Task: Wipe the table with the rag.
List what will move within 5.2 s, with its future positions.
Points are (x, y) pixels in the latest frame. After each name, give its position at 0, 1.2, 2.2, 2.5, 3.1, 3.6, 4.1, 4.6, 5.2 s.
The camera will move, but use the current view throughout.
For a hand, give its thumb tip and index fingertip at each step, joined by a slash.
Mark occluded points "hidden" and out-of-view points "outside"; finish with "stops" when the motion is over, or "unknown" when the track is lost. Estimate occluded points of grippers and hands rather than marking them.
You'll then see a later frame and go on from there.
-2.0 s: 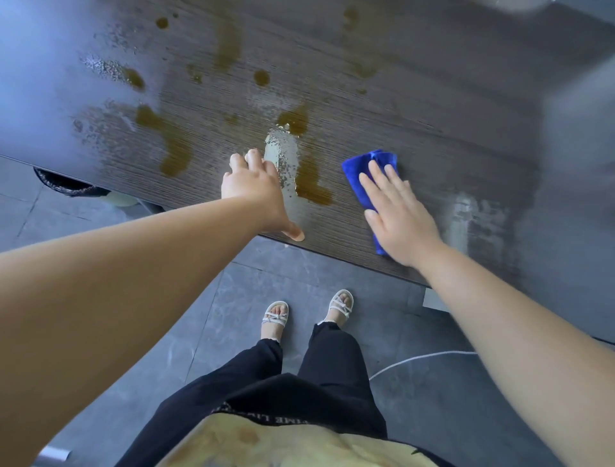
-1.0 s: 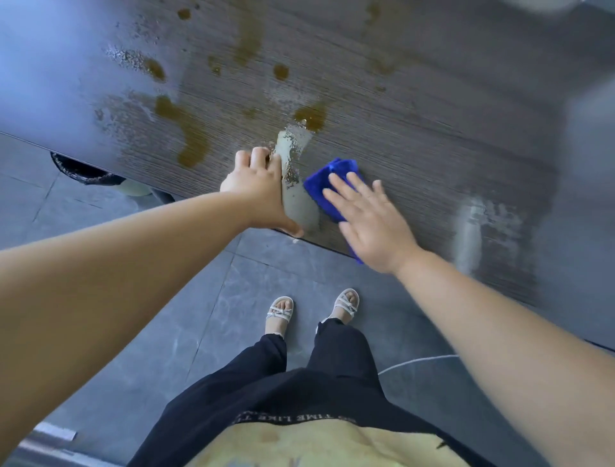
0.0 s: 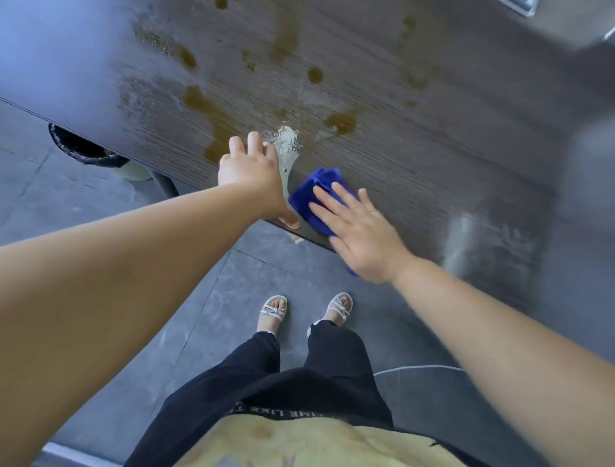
blue rag: (325, 207) (388, 141) (410, 182) (402, 137) (398, 125) (410, 97) (413, 109) (434, 87) (441, 75)
left hand: (302, 224)/(262, 150) (302, 223)/(265, 150) (321, 195)/(281, 135) (371, 183)/(352, 107) (367, 191)/(352, 110) (368, 191)/(351, 113) (368, 191)/(351, 110) (389, 132)/(377, 44) (378, 122)/(368, 48)
right hand: (331, 236)/(314, 205) (376, 153)/(381, 118) (404, 201)/(398, 169) (381, 154)/(396, 120) (386, 147)/(385, 114) (398, 117)/(399, 83) (398, 124)/(403, 95) (410, 98)/(425, 73) (423, 88)/(427, 68)

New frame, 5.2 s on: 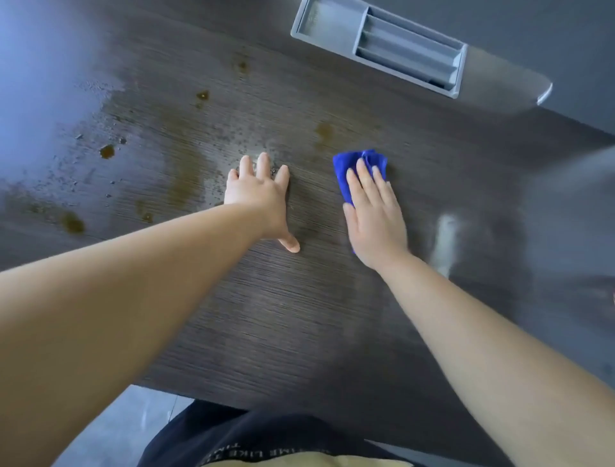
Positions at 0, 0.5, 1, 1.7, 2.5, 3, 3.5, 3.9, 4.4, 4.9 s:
blue rag: (363, 184) (337, 153) (343, 118) (345, 156) (334, 81) (340, 124) (309, 195) (294, 234) (253, 285) (226, 296)
left hand: (300, 250)/(282, 164) (300, 249)/(284, 164) (300, 249)/(284, 167) (301, 250)/(284, 165) (300, 246)/(282, 158) (299, 246)/(283, 164) (258, 259)/(212, 189) (178, 346)/(109, 291) (112, 356)/(54, 309) (116, 377)/(60, 309)
right hand: (345, 202)/(350, 174) (326, 174)/(325, 142) (321, 132)/(332, 100) (343, 176)/(330, 149) (310, 92)/(326, 60) (317, 138)/(331, 106) (283, 218)/(293, 178) (270, 258)/(277, 218) (237, 313)/(237, 270) (211, 318)/(207, 276)

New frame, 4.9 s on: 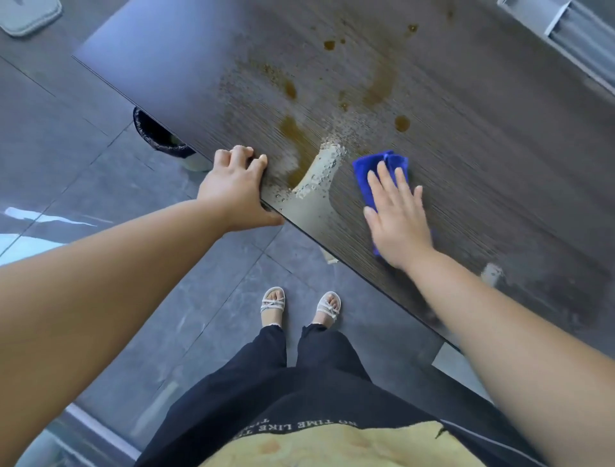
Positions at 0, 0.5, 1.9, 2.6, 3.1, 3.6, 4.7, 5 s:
blue rag: (384, 191) (374, 174) (322, 192) (307, 144) (313, 143) (310, 144) (291, 115) (286, 124)
left hand: (285, 217)/(262, 150) (273, 224)/(265, 147) (232, 165)/(220, 123) (248, 167)/(218, 123) (250, 171)/(220, 124) (249, 170)/(221, 119) (248, 171)/(219, 118) (254, 164)/(224, 116)
right hand: (366, 205)/(373, 170) (358, 187)/(364, 152) (323, 221)/(310, 193) (297, 168)/(294, 137) (312, 164)/(300, 131) (307, 165)/(298, 136) (290, 132)/(277, 107) (281, 148)/(274, 118)

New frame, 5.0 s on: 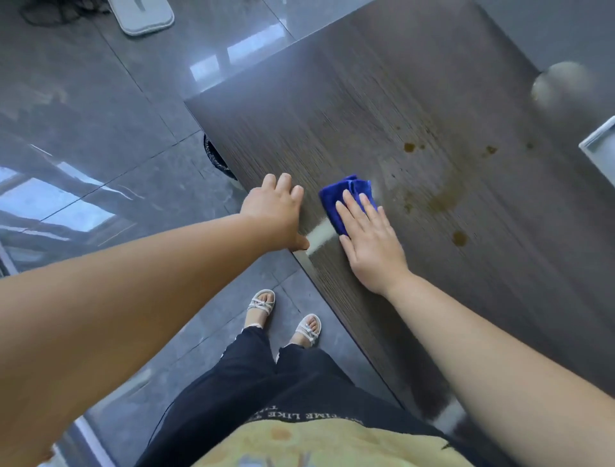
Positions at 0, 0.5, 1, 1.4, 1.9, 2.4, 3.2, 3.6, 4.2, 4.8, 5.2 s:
blue rag: (351, 211) (364, 193) (396, 214) (422, 258) (440, 254) (463, 249) (437, 236) (461, 209) (447, 223) (420, 220) (408, 203)
left hand: (311, 240)/(296, 187) (322, 243)/(312, 171) (324, 245)/(313, 173) (358, 259)/(364, 187) (360, 267)/(373, 189) (361, 268)/(374, 189) (362, 266)/(375, 187) (363, 265)/(373, 187) (364, 264)/(376, 184) (345, 199)/(349, 126) (340, 201)/(347, 128)
right hand: (340, 232)/(341, 200) (338, 196)/(358, 165) (370, 215)/(391, 192) (400, 260)/(415, 234) (416, 260)/(430, 232) (432, 246)/(456, 224) (406, 248)/(422, 219) (427, 204)/(456, 182) (421, 234)/(433, 204) (403, 237)/(406, 209) (381, 213)/(396, 188)

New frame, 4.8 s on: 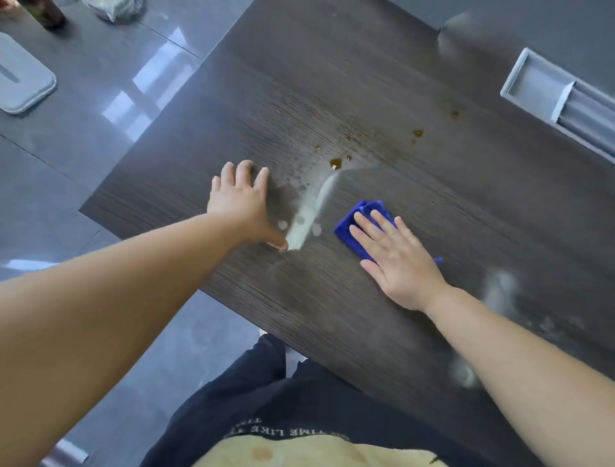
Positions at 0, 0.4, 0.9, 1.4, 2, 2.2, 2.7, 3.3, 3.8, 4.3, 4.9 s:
blue rag: (373, 235) (355, 223) (344, 182) (314, 163) (314, 212) (356, 183) (391, 187) (438, 188) (458, 138) (449, 132) (421, 149)
left hand: (290, 246)/(265, 166) (286, 249)/(265, 167) (287, 248)/(266, 165) (286, 245)/(266, 164) (287, 245)/(265, 163) (286, 246)/(265, 163) (287, 246)/(264, 163) (355, 220)/(340, 138) (354, 224)/(337, 150) (354, 222)/(339, 144) (354, 219)/(338, 147)
right hand: (362, 259)/(356, 226) (332, 245)/(338, 210) (317, 197)/(331, 163) (289, 180)/(299, 145) (304, 239)/(295, 209) (344, 203)/(339, 173) (370, 199)/(379, 168) (405, 188)/(432, 163) (425, 133)/(454, 114) (416, 134)/(441, 112) (390, 162)/(407, 132)

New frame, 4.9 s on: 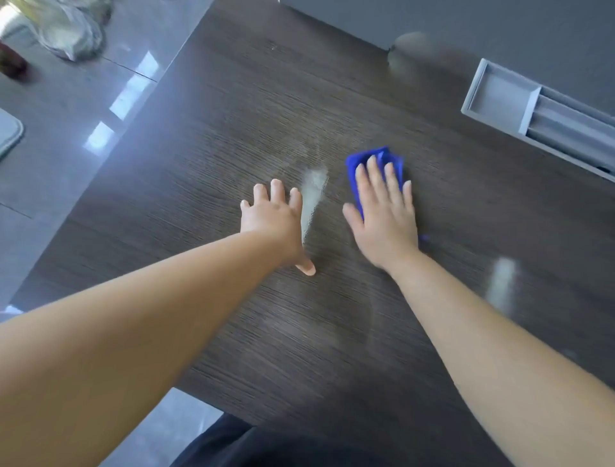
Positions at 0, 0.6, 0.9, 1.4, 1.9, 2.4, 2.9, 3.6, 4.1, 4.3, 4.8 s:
blue rag: (380, 185) (400, 183) (423, 100) (410, 97) (396, 109) (415, 152) (466, 212) (471, 264) (507, 245) (495, 254) (408, 244)
left hand: (314, 272)/(291, 192) (333, 229)/(308, 152) (332, 228)/(306, 155) (331, 228)/(308, 156) (331, 228)/(307, 155) (329, 227)/(309, 140) (346, 232)/(349, 182) (365, 270)/(354, 200) (366, 265)/(358, 190) (366, 265)/(358, 190) (329, 242)/(317, 187)
right hand: (348, 203)/(364, 167) (377, 208)/(380, 174) (393, 101)/(415, 75) (383, 101)/(400, 73) (371, 118)/(382, 87) (390, 160)/(403, 129) (430, 209)/(456, 182) (438, 280)/(450, 247) (467, 254)/(485, 223) (466, 274)/(469, 240) (391, 276)/(379, 243)

